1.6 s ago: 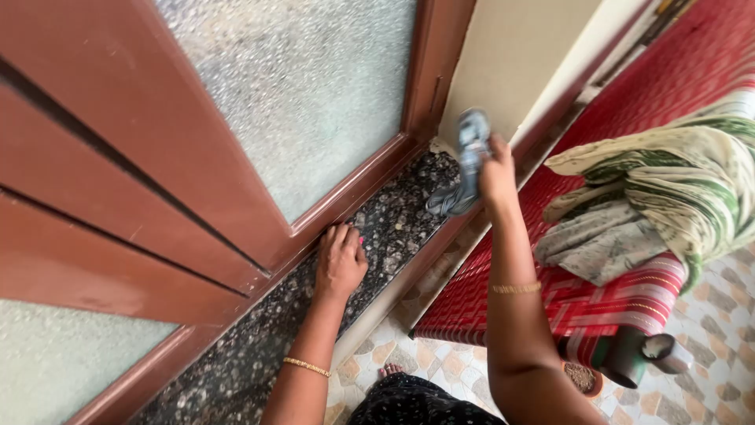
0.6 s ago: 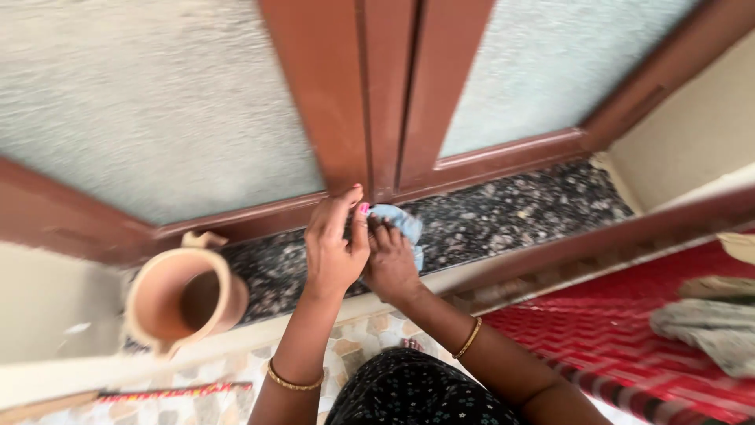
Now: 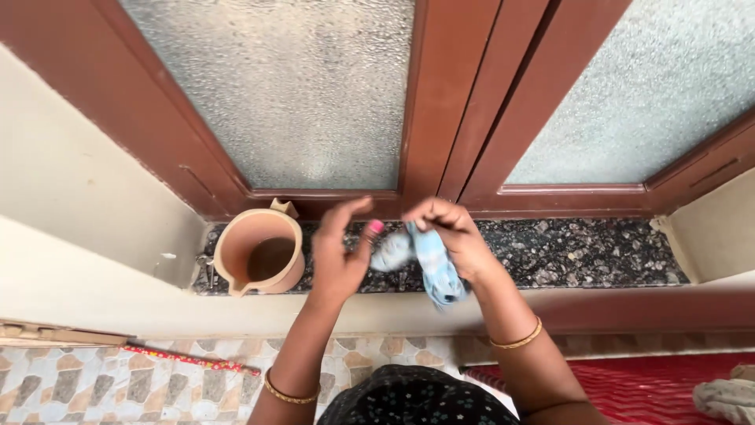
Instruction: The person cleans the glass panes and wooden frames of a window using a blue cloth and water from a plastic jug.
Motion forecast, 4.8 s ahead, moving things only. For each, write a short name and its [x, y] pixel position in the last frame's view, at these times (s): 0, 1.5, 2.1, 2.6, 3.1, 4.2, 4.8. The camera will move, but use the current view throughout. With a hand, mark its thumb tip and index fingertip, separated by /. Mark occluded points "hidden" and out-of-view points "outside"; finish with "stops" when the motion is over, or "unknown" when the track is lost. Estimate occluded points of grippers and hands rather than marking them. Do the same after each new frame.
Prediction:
blue cloth: [427, 257] [72, 382] [187, 380] [134, 348] [498, 69] [461, 97] [519, 9]
left hand: [376, 226]/[365, 201] [22, 379]/[26, 384] [200, 396]/[149, 322] [94, 397]/[95, 315] [354, 170]/[312, 125] [431, 122]/[427, 56] [471, 81]/outside
right hand: [417, 225]/[409, 222] [167, 394]/[99, 335] [142, 403]/[157, 379] [259, 270]/[247, 200] [490, 113]/[517, 64] [434, 145]/[434, 96] unknown

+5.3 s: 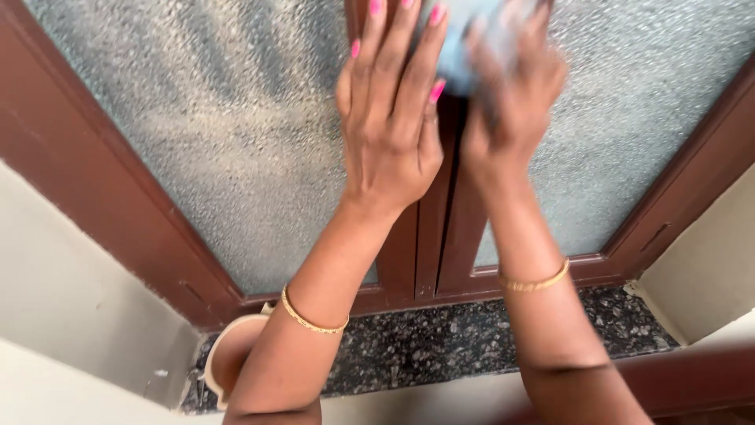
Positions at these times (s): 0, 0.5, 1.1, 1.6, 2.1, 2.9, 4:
blue cloth: [478, 35] [558, 52] [435, 257] [466, 70] [496, 96] [450, 275] [435, 281]
right hand: [476, 85]/[467, 48] [460, 40]/outside [431, 290]/[431, 262] [477, 134]/[483, 95] [490, 123]/[495, 89] [458, 299]/[450, 275] [448, 298]/[434, 281]

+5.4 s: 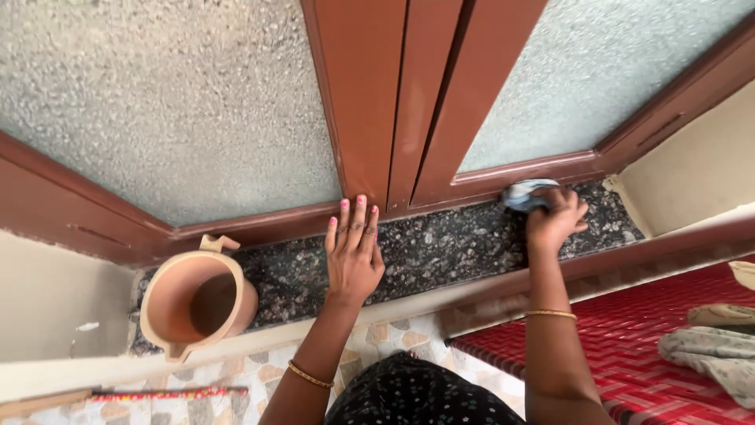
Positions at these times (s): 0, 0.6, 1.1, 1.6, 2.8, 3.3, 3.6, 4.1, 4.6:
blue cloth: [530, 196] [521, 204] [405, 228] [474, 204] [603, 173] [499, 190] [408, 220] [274, 246] [198, 256]
peach plastic jug: [198, 302] [198, 302] [198, 302] [198, 302] [198, 302] [198, 302] [198, 302] [209, 307] [133, 374]
left hand: [371, 240]/[373, 208] [373, 252]/[372, 213] [371, 250]/[370, 212] [377, 248]/[380, 209] [375, 247]/[386, 209] [377, 246]/[383, 208] [368, 281]/[372, 250] [233, 343]/[188, 319] [151, 423]/outside
right hand: [553, 197]/[547, 195] [515, 216]/[516, 201] [430, 250]/[423, 231] [472, 230]/[469, 215] [609, 173]/[620, 168] [496, 205]/[504, 187] [404, 242]/[416, 221] [303, 271]/[293, 243] [216, 283]/[202, 258]

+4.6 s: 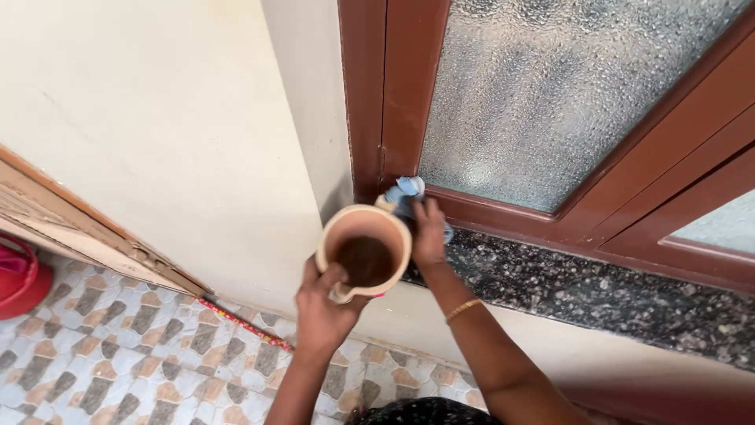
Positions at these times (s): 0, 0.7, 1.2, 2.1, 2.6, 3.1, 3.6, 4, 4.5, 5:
blue cloth: [408, 197] [457, 233] [522, 249] outside [405, 43] outside outside [402, 43] [398, 153] outside
peach plastic jug: [363, 251] [371, 262] [382, 233] [384, 247] stops
left hand: [368, 293]/[348, 278] [377, 298]/[355, 286] [391, 267]/[370, 249] [408, 20]/outside [410, 73]/[406, 10] outside outside unknown
right hand: [407, 225]/[411, 200] [475, 258]/[464, 229] [539, 265]/[531, 245] outside [427, 77]/[416, 46] outside outside unknown

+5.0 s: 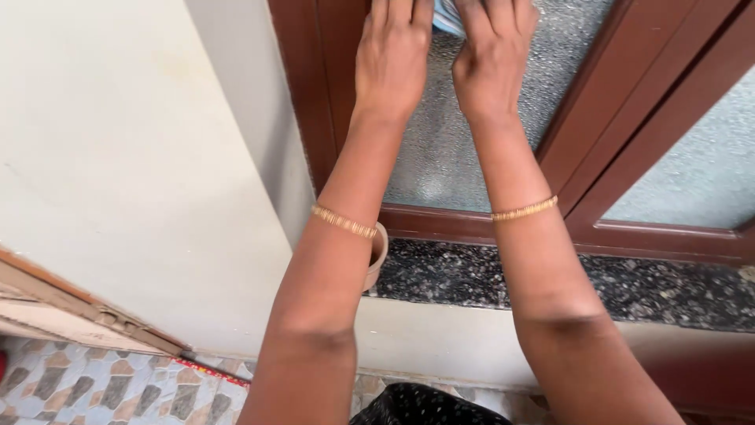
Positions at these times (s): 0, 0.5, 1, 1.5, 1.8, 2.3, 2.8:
blue cloth: [446, 15] [434, 71] [431, 49] [419, 189] [411, 208] [442, 240] [381, 165]
left hand: [411, 34]/outside [402, 92]/[410, 43] [414, 67]/[406, 22] [404, 200]/[396, 175] [410, 218]/[395, 202] [421, 227]/[430, 204] [348, 215]/[330, 193]
right hand: [469, 39]/outside [461, 87]/[437, 56] [437, 85]/[430, 48] [426, 211]/[415, 189] [426, 235]/[420, 217] [439, 225]/[440, 196] [369, 192]/[357, 185]

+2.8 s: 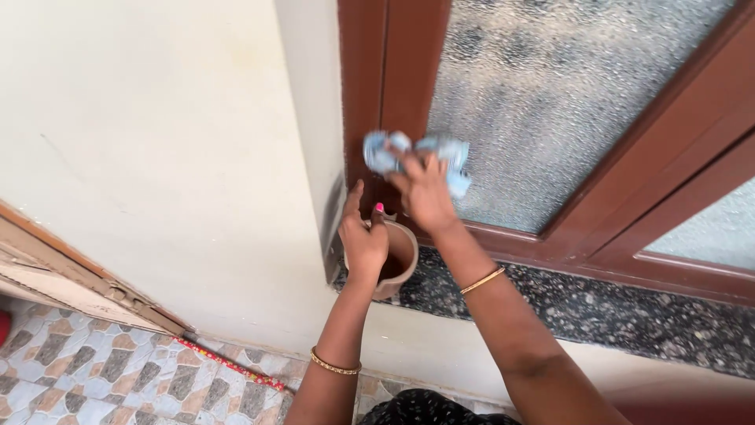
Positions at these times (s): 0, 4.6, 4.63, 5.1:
blue cloth: [418, 158] hidden hidden [608, 171]
left hand: [378, 209]/[360, 183] outside outside [433, 11]/outside

